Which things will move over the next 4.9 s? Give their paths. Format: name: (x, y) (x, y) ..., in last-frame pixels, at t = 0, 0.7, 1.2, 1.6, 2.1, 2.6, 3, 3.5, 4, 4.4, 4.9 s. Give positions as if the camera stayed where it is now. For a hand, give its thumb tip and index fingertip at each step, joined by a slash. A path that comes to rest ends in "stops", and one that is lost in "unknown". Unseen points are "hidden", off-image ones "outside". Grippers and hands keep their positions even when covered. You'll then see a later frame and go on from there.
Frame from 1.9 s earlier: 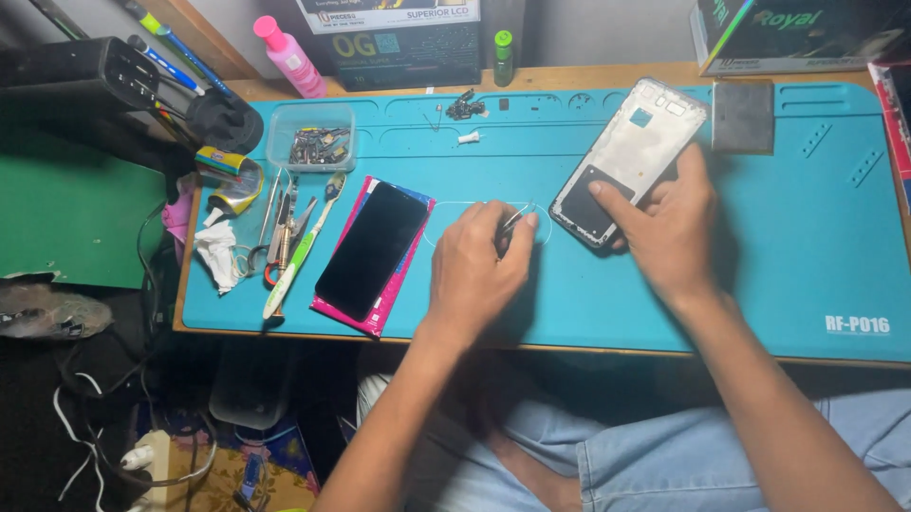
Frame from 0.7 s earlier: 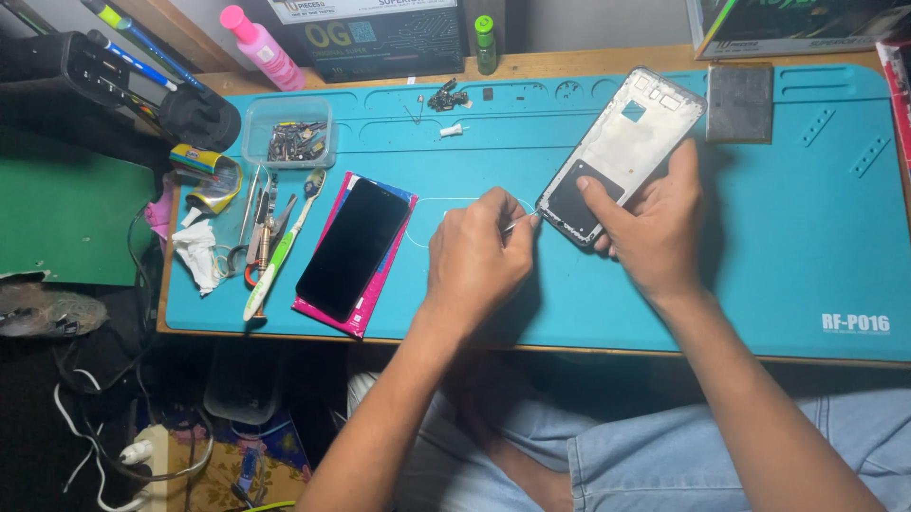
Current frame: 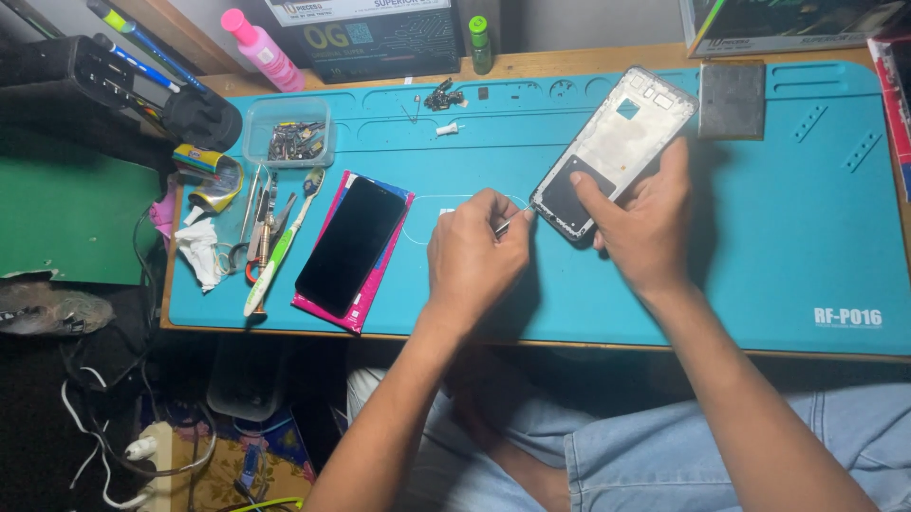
thin metal tweezers: (508, 222) (506, 222) (505, 222) (521, 218) (509, 226) (522, 217) (512, 225) (508, 228) (509, 224) (527, 215) (510, 215)

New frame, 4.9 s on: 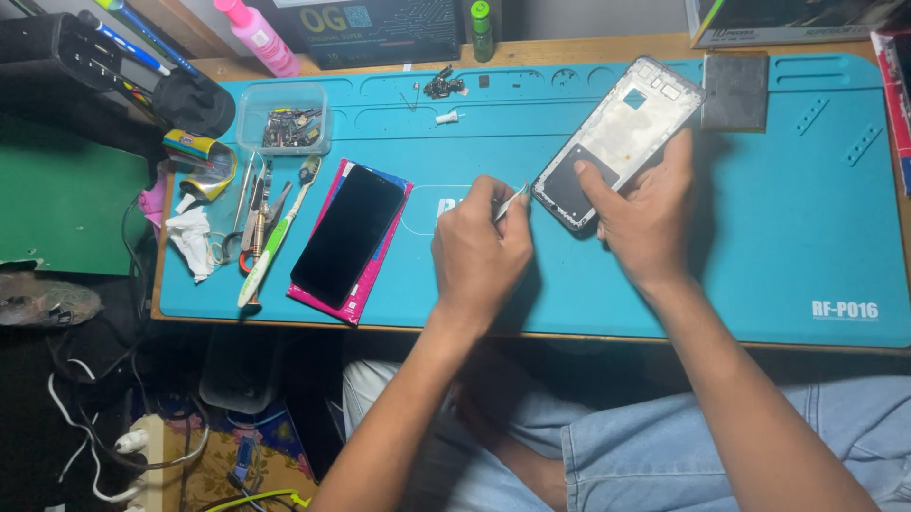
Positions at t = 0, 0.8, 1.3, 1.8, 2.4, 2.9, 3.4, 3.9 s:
silver and black phone frame: (618, 145) (620, 142) (620, 142) (618, 141) (637, 138) (636, 140) (633, 138) (626, 134)
thin metal tweezers: (508, 205) (512, 210) (525, 200) (498, 200) (490, 194) (481, 190) (481, 188) (514, 201)
left hand: (517, 200)/(509, 206) (524, 206)/(516, 211) (529, 207)/(519, 206) (506, 189)/(505, 196) (494, 195)/(502, 194) (498, 189)/(497, 203) (498, 195)/(493, 196) (519, 202)/(514, 204)
right hand: (584, 165)/(631, 133) (583, 165)/(631, 135) (583, 161)/(634, 126) (588, 165)/(639, 126) (602, 154)/(655, 120) (604, 155)/(667, 111) (602, 155)/(660, 114) (595, 159)/(645, 131)

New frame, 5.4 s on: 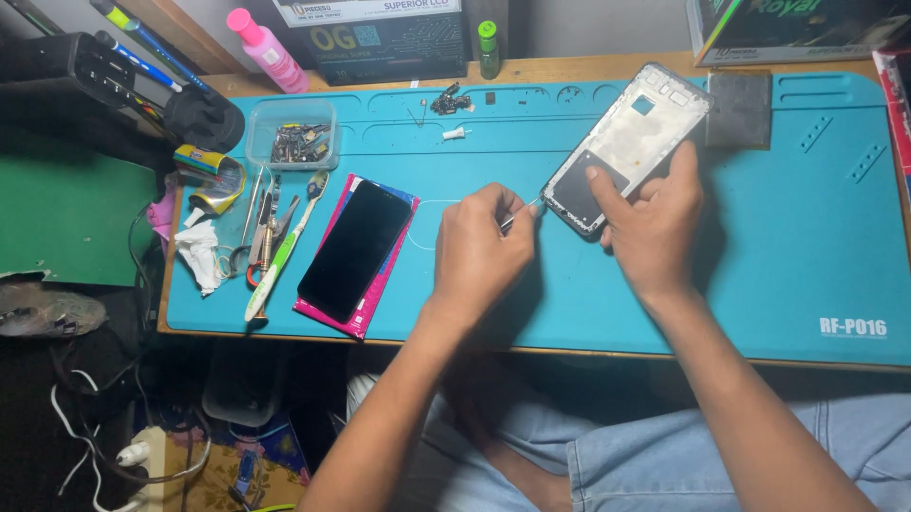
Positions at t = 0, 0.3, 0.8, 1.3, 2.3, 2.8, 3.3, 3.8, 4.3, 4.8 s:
thin metal tweezers: (514, 218) (517, 215) (527, 205) (540, 203) (516, 218) (537, 207) (517, 215) (521, 222) stops
right hand: (599, 174)/(641, 164) (598, 172)/(645, 153) (590, 165)/(673, 121) (592, 171)/(655, 138) (597, 172)/(651, 152) stops

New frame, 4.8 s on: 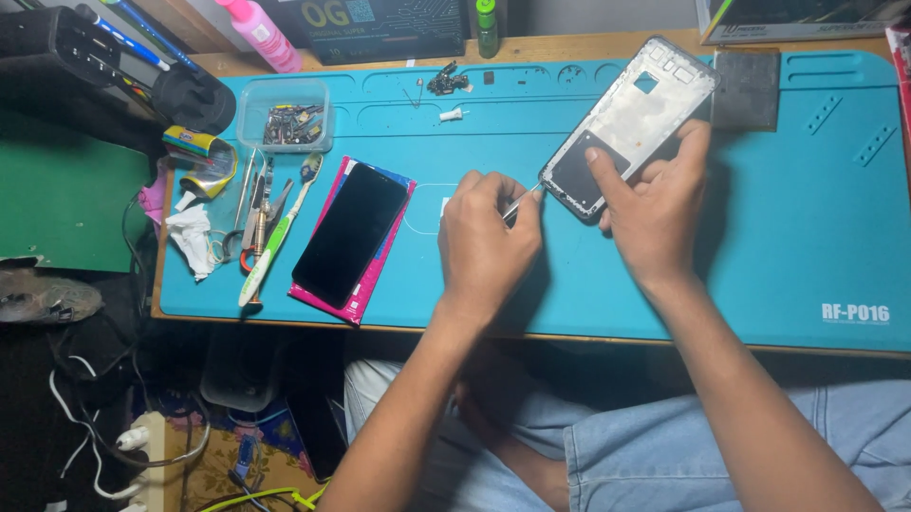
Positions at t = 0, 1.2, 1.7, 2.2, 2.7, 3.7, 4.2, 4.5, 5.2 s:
thin metal tweezers: (517, 205) (533, 201) (525, 203) (515, 190) (544, 173) (508, 189) (506, 204) (509, 201) (535, 193)
left hand: (528, 197)/(521, 205) (538, 202)/(528, 208) (532, 196)/(525, 204) (537, 198)/(523, 188) (537, 189)/(535, 183) (515, 194)/(508, 191) (520, 202)/(510, 208) (519, 200)/(512, 208) (523, 200)/(520, 204)
right hand: (593, 155)/(653, 133) (596, 159)/(648, 121) (597, 158)/(648, 123) (599, 157)/(651, 118) (596, 154)/(653, 113) (586, 155)/(629, 140) (579, 153)/(652, 98) (581, 152)/(652, 96) (586, 155)/(651, 104)

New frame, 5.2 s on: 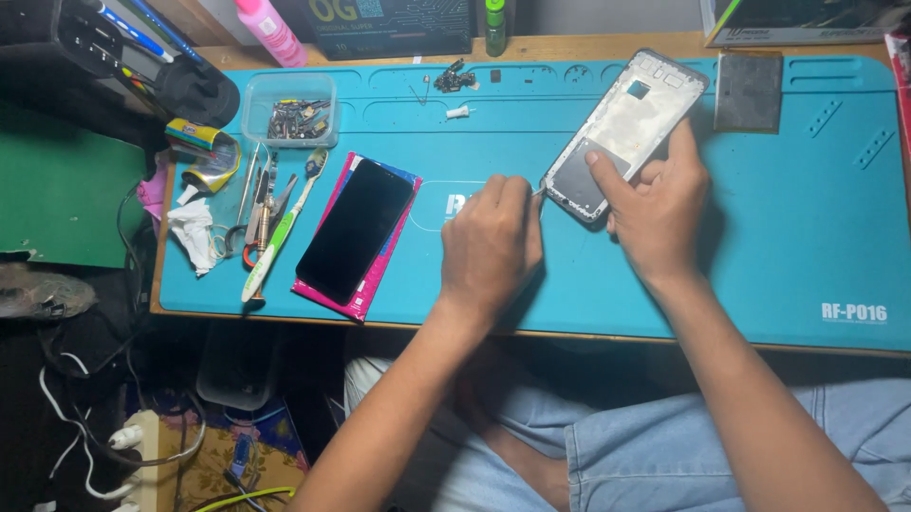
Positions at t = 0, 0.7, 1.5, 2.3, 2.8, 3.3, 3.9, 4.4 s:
thin metal tweezers: (541, 192) (543, 188) (520, 199) stops

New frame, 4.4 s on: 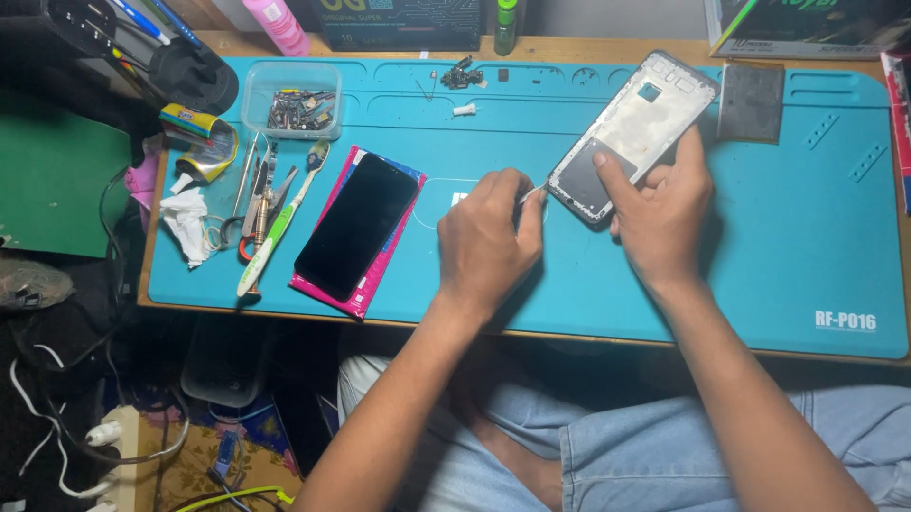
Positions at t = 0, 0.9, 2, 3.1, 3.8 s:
silver and black phone frame: (632, 138) (637, 142) (616, 148) (619, 147) (627, 147)
thin metal tweezers: (530, 195) (550, 183) (540, 208) stops
left hand: (536, 194)/(527, 196) (541, 202)/(538, 189) (543, 211)/(529, 208) (544, 206)/(528, 206) (551, 208)/(531, 207)

